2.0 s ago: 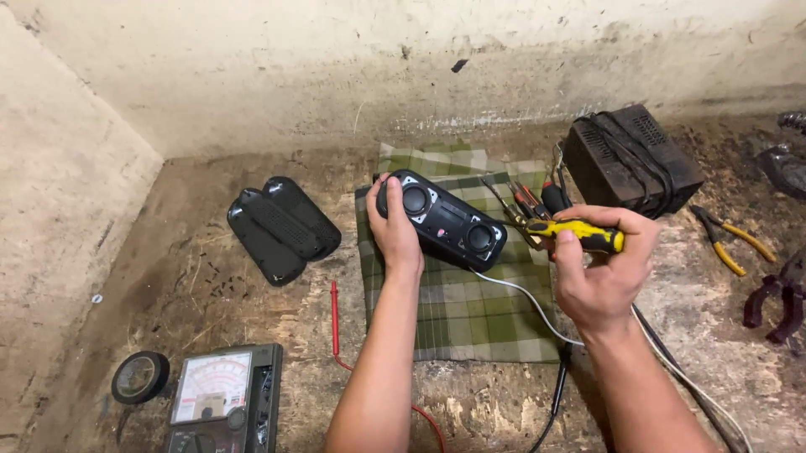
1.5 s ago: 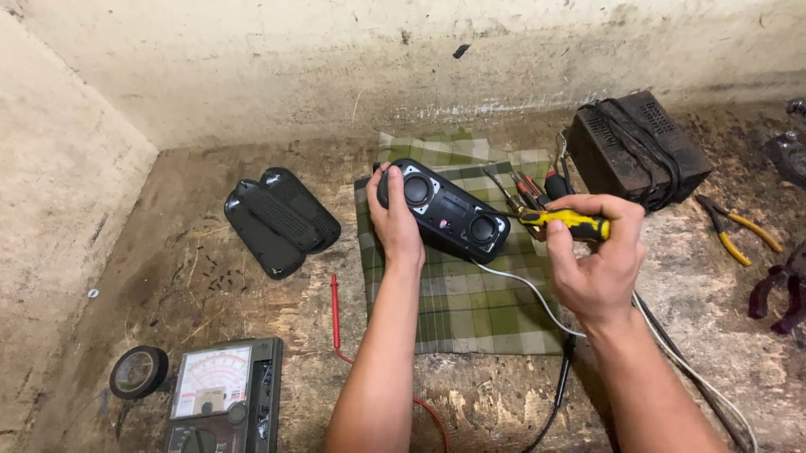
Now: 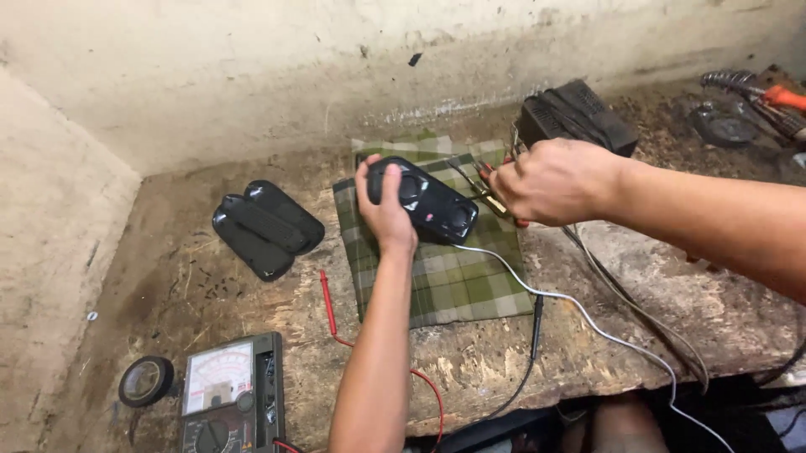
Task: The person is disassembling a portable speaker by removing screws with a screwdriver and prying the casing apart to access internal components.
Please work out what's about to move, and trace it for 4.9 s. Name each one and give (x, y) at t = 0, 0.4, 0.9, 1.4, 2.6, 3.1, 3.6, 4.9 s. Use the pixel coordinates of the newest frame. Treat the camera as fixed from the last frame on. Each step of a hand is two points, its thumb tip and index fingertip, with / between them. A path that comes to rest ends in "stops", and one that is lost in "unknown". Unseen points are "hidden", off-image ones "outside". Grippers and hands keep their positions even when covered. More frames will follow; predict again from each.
black portable speaker: (422, 201) (417, 200) (421, 197) (419, 196) (422, 204) (435, 211) (423, 202) (423, 198)
yellow and black screwdriver: (499, 198) (498, 194) hidden hidden (528, 141) hidden hidden (342, 198)
left hand: (401, 163)/(378, 156) (380, 168)/(365, 163) (380, 162)/(368, 158) (379, 160)/(367, 157) (385, 174)/(373, 170) (377, 199)/(357, 193) (380, 181)/(361, 175) (380, 175)/(365, 183)
right hand: (515, 210)/(521, 187) (489, 182)/(517, 211) (511, 196)/(505, 190) (483, 200)/(479, 189) (471, 201)/(490, 197) unknown

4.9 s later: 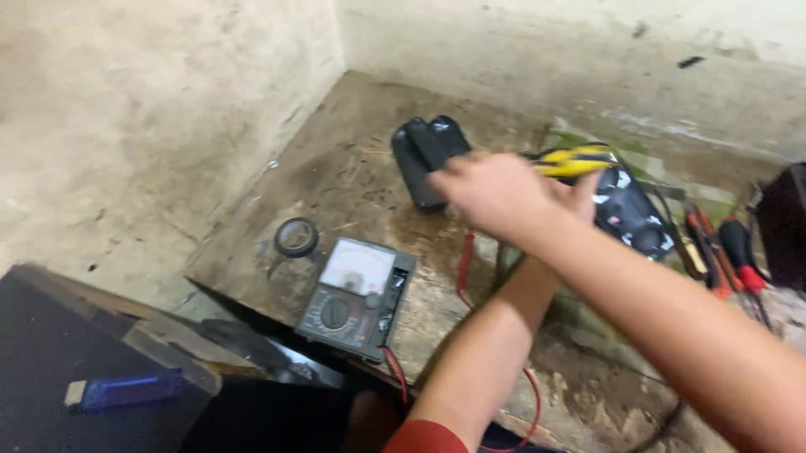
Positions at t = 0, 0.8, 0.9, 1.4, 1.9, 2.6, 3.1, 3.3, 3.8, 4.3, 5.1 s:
yellow and black screwdriver: (564, 162) (715, 276) (738, 293) (773, 307) (711, 305) (709, 304) (708, 302) (707, 302) (721, 291) hidden hidden
left hand: (599, 159)/(560, 161) (590, 157)/(569, 153) (598, 153)/(577, 153) (565, 150)/(569, 155) (551, 156)/(564, 152) (546, 155)/(568, 157) (553, 153)/(575, 154) (558, 153)/(580, 152) (577, 153)/(594, 152) (586, 159)/(592, 154) (578, 159)/(589, 157)
right hand: (453, 186)/(457, 193) (692, 132)/(669, 122) outside/(777, 191) (744, 323)/(777, 295) (711, 321)/(712, 297) (705, 318)/(707, 295) (706, 316)/(707, 294) (705, 316)/(708, 294) (697, 295)/(699, 274) (734, 295)/(732, 291) (724, 288)/(713, 269)

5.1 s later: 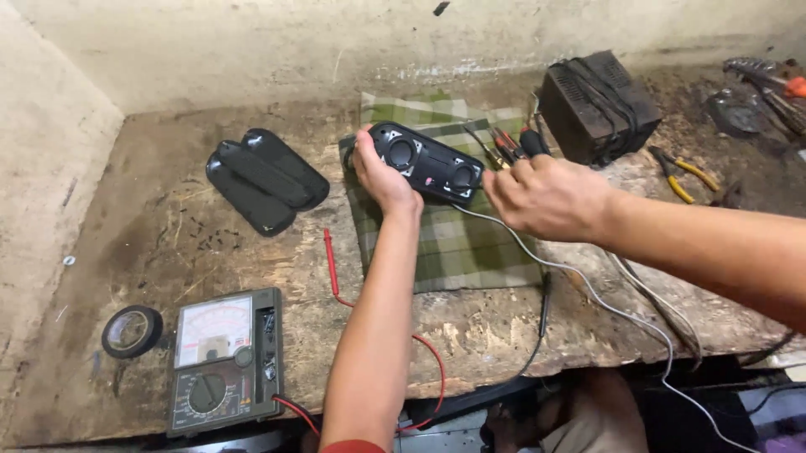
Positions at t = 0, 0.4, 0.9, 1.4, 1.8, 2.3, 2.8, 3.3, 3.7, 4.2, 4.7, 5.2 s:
yellow and black screwdriver: hidden (496, 194) hidden hidden hidden (547, 166) (534, 168) (529, 148) (502, 126) (550, 165) (530, 182) (296, 216)
left hand: (361, 132)/(374, 124) (365, 132)/(377, 125) (359, 130)/(372, 126) (362, 130)/(372, 124) (355, 136)/(367, 131) (355, 141)/(364, 136) (354, 140)/(363, 137) (356, 135)/(367, 136) (356, 134)/(365, 136) (351, 127)/(363, 134) stops
right hand: (509, 195)/(498, 183) (497, 199)/(496, 211) (493, 183)/(513, 190) (507, 195)/(505, 190) (496, 188)/(502, 184) (481, 180)/(483, 174) (457, 178)/(463, 181) (458, 170)/(467, 184) (454, 173)/(462, 174) (465, 173)/(467, 166) (450, 172)/(459, 168) (236, 250)/(241, 253)

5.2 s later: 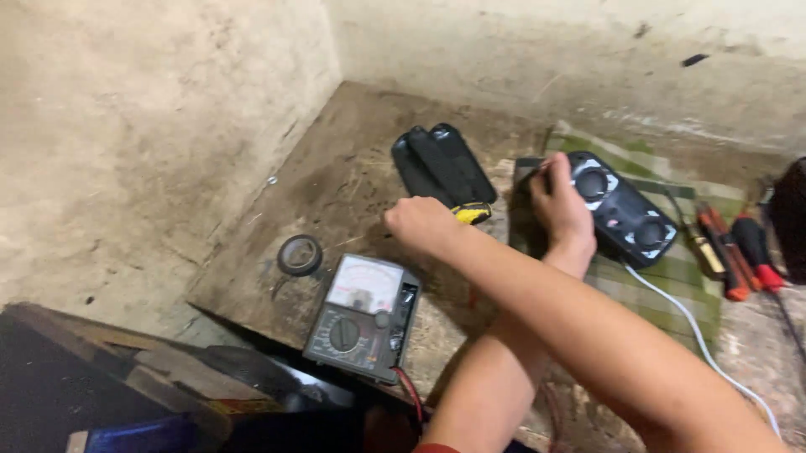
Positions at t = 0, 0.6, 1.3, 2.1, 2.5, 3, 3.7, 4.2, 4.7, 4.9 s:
yellow and black screwdriver: (463, 215) (684, 315) (741, 296) (740, 293) (740, 295) (759, 283) (751, 263) (741, 258) (738, 266) (718, 252)
left hand: (560, 152)/(557, 161) (559, 156)/(561, 162) (577, 148)/(581, 160) (583, 148)/(586, 160) (582, 147)/(585, 160) (568, 157)/(572, 156) (579, 161)/(590, 158) (573, 161)/(585, 158) (571, 157)/(585, 156) (569, 154)/(579, 154)
right hand: (402, 224)/(404, 228) (691, 260)/(676, 263) (747, 314)/(739, 296) (752, 311)/(742, 294) (754, 312)/(743, 294) (742, 289)/(741, 273) (760, 271)/(772, 268) (785, 281)/(785, 281) (733, 249)/(761, 292) (757, 271)/(763, 271)

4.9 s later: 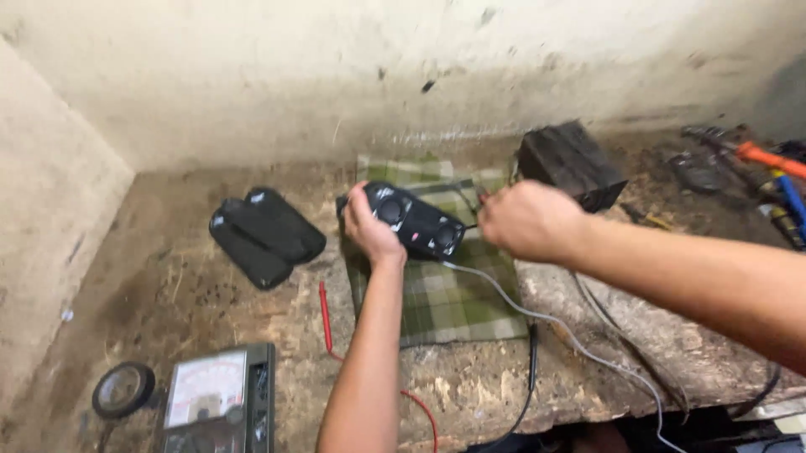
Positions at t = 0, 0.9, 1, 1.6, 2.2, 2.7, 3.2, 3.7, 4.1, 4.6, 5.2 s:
yellow and black screwdriver: (485, 226) (525, 192) (526, 197) (519, 182) (533, 197) (535, 191) (554, 221) (541, 227) (534, 219) (284, 254) (499, 289)
right hand: (509, 232)/(516, 229) (469, 220)/(471, 210) (468, 216)/(474, 213) (469, 219)/(478, 216) (470, 216)/(480, 220) (471, 214)/(465, 212) (471, 220)/(467, 214) (462, 220)/(474, 216) (446, 215)/(461, 206) (227, 306)/(237, 305) (498, 237)/(479, 231)

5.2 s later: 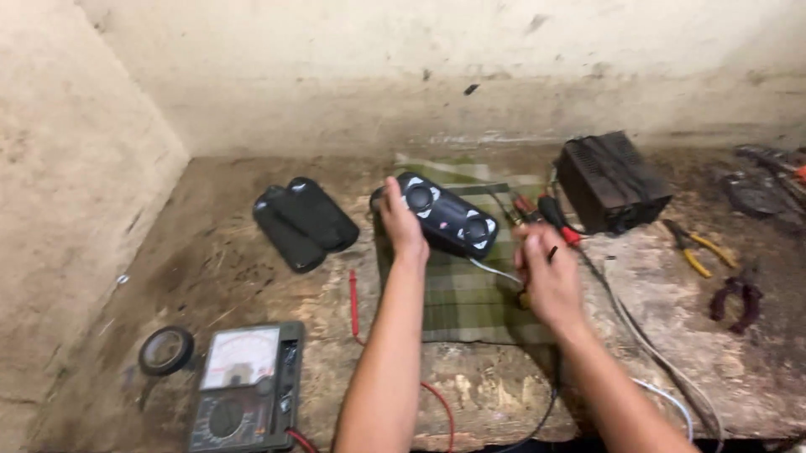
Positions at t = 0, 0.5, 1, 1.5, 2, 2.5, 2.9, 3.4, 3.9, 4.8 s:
yellow and black screwdriver: (529, 289) (542, 265) (538, 263) (511, 232) hidden hidden hidden (502, 231) (561, 238) (567, 229)
left hand: (391, 176)/(401, 180) (395, 172)/(401, 180) (389, 177)/(399, 186) (380, 184)/(388, 189) (373, 187)/(378, 191) (372, 187)/(377, 189) (376, 191)/(385, 189) (377, 187)/(382, 190) (384, 187)/(391, 183) (394, 187)/(397, 183)
right hand: (532, 239)/(513, 232) (540, 287)/(545, 262) (535, 268)/(529, 258) (508, 226)/(528, 243) (519, 246)/(510, 235) (516, 243)/(515, 254) (500, 228)/(504, 240) (511, 239)/(517, 243) (511, 243)/(514, 247) (515, 249)/(514, 240)

